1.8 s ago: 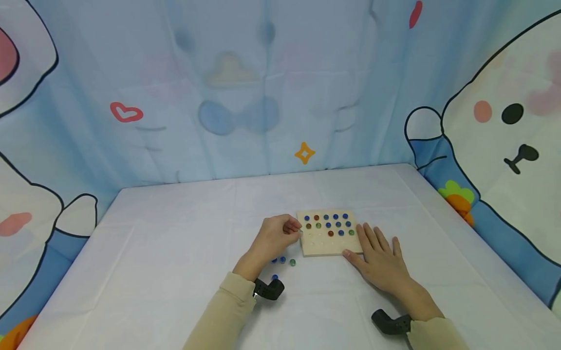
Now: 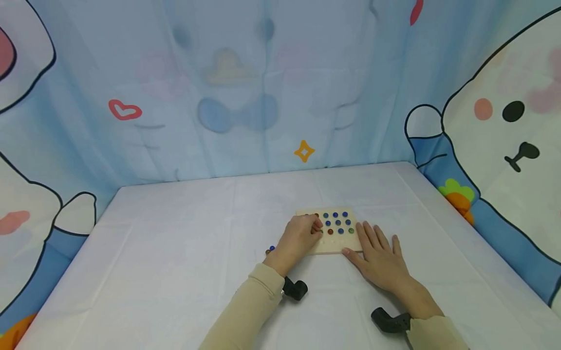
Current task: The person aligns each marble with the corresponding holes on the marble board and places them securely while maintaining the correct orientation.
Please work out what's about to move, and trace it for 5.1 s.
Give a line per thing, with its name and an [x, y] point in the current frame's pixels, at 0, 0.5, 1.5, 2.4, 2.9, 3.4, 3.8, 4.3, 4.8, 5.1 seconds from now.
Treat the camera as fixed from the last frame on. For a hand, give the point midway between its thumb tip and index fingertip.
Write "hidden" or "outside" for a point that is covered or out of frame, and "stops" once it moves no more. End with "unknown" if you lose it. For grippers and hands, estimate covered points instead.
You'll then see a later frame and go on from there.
blue glass marble: [272, 248] [272, 248] [272, 248] [272, 248] [272, 248] [272, 248] [272, 248] [272, 247] [276, 244] [281, 240]
left hand: [336, 229] [335, 229] [320, 225] [293, 226] [285, 233] [285, 241] stops

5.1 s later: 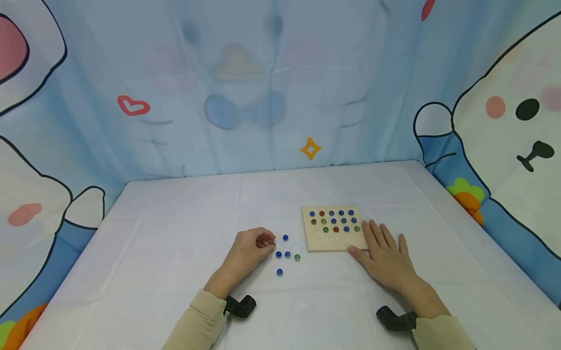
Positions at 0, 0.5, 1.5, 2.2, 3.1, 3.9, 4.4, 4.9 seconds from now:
red-brown glass marble: [273, 244] [276, 240] [302, 226] [315, 226] stops
left hand: [291, 241] [293, 237] [317, 225] [331, 224] [332, 227] [317, 222] [305, 224] [306, 230]

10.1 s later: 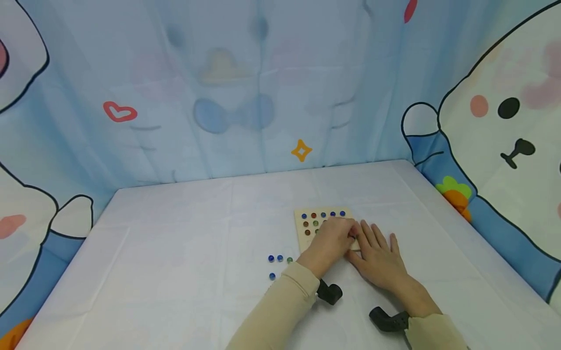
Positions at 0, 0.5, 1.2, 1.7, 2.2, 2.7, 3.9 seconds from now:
left hand: [368, 233] [368, 233] [358, 227] [340, 224] [321, 225] [306, 228] [288, 243]

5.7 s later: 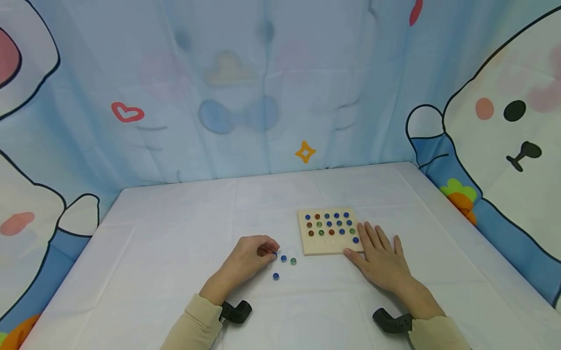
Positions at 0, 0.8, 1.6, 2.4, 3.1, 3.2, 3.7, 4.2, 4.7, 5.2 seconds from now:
blue glass marble: [274, 256] [280, 247] [294, 242] [315, 239] [329, 238] [330, 238] [342, 238] [346, 240] hidden hidden
left hand: [293, 250] [297, 244] [312, 237] [331, 235] [345, 234] [346, 234] [358, 234] [362, 236] stops

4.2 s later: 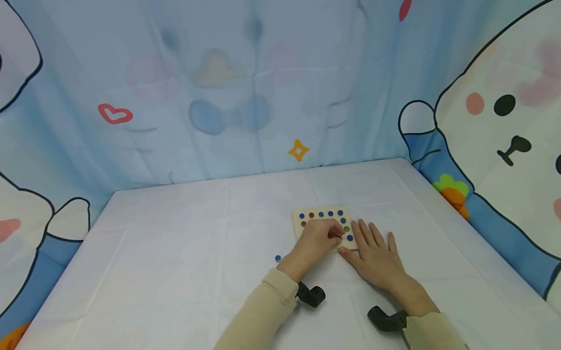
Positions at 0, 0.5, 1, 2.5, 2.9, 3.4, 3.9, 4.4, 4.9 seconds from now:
left hand: [355, 234] [357, 234] [356, 233] [337, 230] [325, 230] [306, 228] [293, 233] [293, 246] [296, 252]

